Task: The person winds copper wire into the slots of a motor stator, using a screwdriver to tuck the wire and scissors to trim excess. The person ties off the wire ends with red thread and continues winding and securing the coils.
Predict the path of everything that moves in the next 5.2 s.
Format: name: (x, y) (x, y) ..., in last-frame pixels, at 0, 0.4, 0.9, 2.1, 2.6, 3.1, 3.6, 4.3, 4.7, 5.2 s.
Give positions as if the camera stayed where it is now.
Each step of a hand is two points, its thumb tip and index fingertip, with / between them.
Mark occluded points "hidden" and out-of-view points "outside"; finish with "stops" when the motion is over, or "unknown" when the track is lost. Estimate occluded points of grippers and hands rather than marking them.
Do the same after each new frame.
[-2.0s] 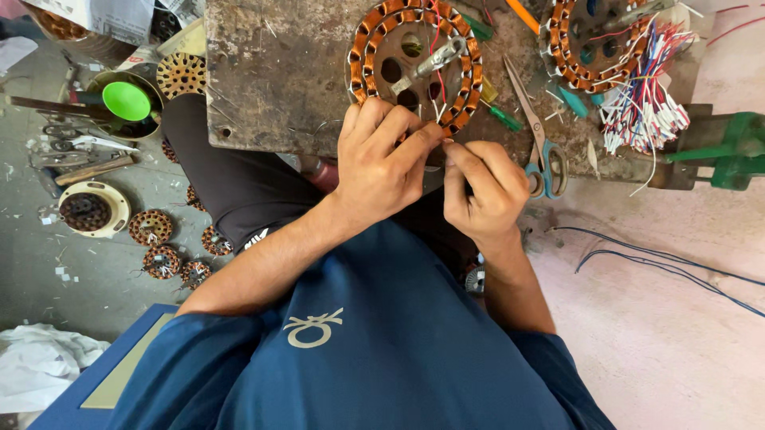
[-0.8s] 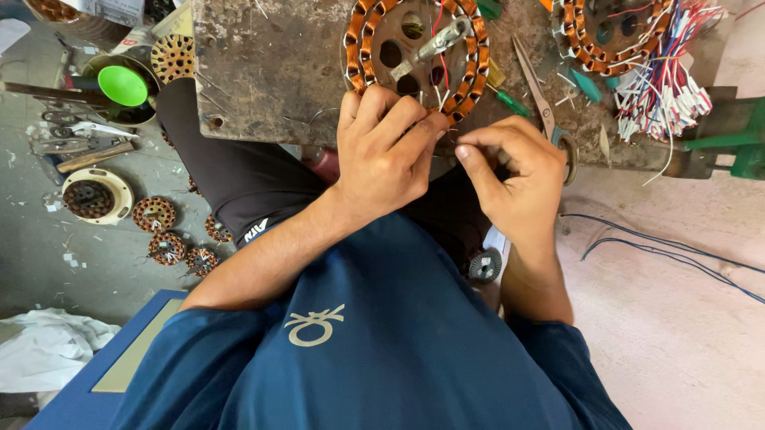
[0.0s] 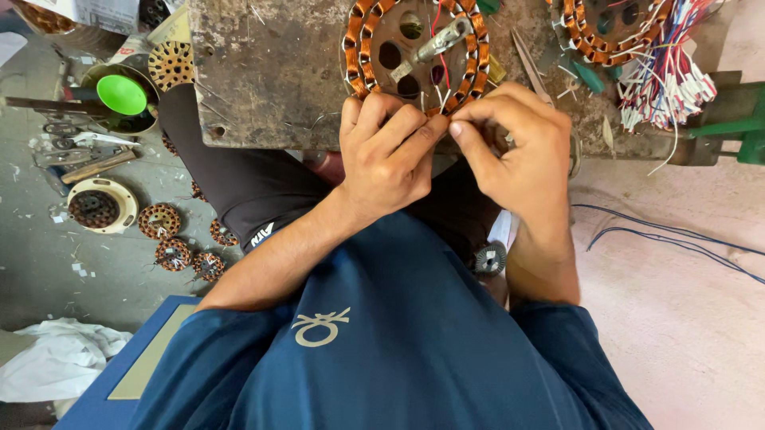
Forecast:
right hand: (459, 125)/(465, 118) (456, 140)/(463, 134) (456, 134)/(462, 129) (458, 145)/(465, 139) (456, 141)/(462, 135) (456, 143)/(463, 139) (454, 148)/(460, 141) (456, 130)/(464, 125) (459, 128)/(466, 124) (459, 136)/(466, 130)

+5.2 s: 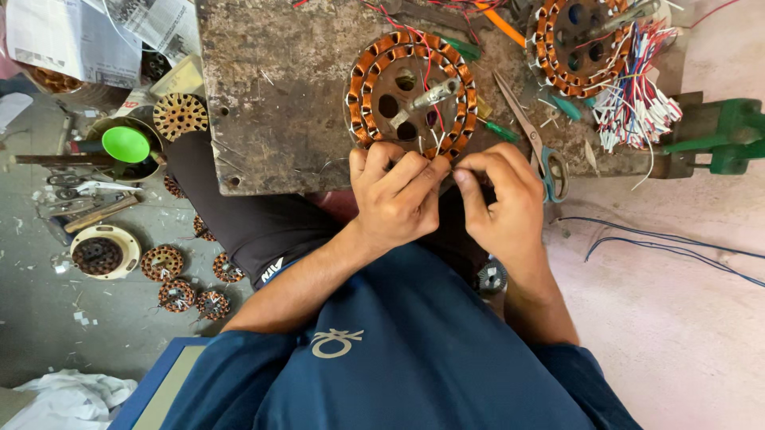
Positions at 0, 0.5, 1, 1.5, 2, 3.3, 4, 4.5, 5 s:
blue-handled scissors: (534, 141) (534, 141) (546, 153) (582, 171) (489, 250) (486, 240) (481, 239) (555, 157) (576, 171)
left hand: (434, 175)/(446, 158) (441, 176)/(451, 160) (448, 168)/(450, 157) (450, 163)/(450, 156) (443, 163)/(443, 155) (437, 163)/(443, 155) (441, 160)/(443, 151) (441, 164)/(440, 154) (434, 161)/(434, 152)
right hand: (457, 169)/(464, 164) (463, 159)/(468, 153) (537, 189)/(551, 169) (551, 223)/(553, 198) (520, 289)/(476, 295) (534, 271)/(477, 293) (530, 271)/(480, 287) (541, 189)/(558, 176) (464, 162)/(460, 157)

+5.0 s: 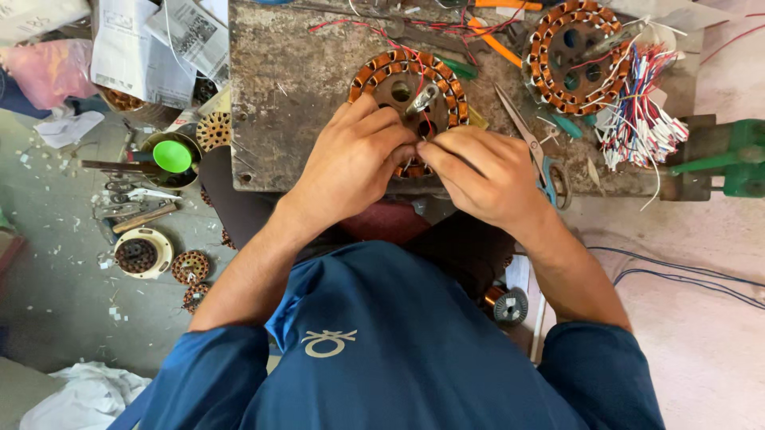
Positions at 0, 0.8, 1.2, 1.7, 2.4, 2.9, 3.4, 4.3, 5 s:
thin red lead wire: (427, 125) hidden hidden (384, 148) (374, 186) (367, 185) stops
left hand: (410, 156)/(409, 147) (402, 159)/(405, 147) (402, 159)/(404, 149) (384, 161)/(379, 133) (371, 198)/(354, 175) (343, 183)/(324, 151) outside outside outside
right hand: (439, 159)/(431, 151) (416, 147)/(425, 145) (419, 149)/(418, 143) (423, 148)/(428, 144) (463, 87)/(481, 51) (511, 141)/(526, 120) (532, 120)/(544, 112) (536, 123)/(546, 115) (535, 124)/(542, 118)

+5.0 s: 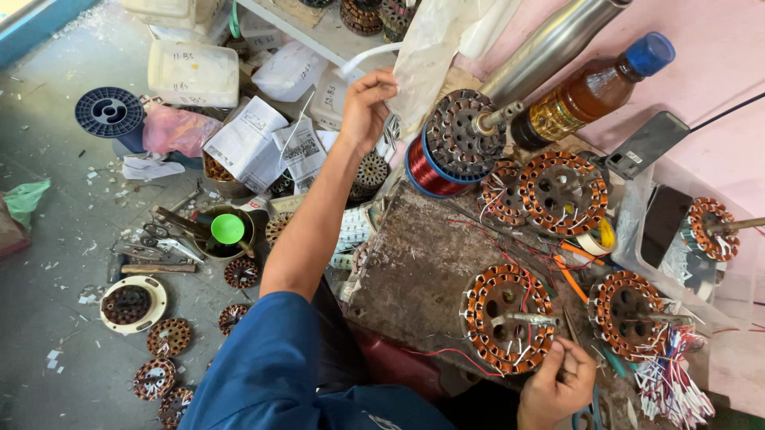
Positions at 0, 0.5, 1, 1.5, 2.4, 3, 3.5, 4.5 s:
long white insulation sleeve: hidden hidden hidden hidden (562, 79) (388, 260) (445, 421) (473, 367)
clear plastic bag of white sleeves: (428, 54) (428, 54) (457, 39) (458, 58) (545, 68) (519, 119) hidden hidden
left hand: (398, 97)/(399, 87) (395, 50)/(388, 37) outside (427, 59)/(434, 53) (504, 111)/(505, 53) (435, 222)/(429, 186) outside (478, 297)/(480, 289)
right hand: (559, 340)/(565, 338) (558, 332)/(562, 331) (552, 331)/(558, 328) (562, 331)/(575, 334) (534, 122)/(570, 93) outside outside (506, 332)/(514, 333)

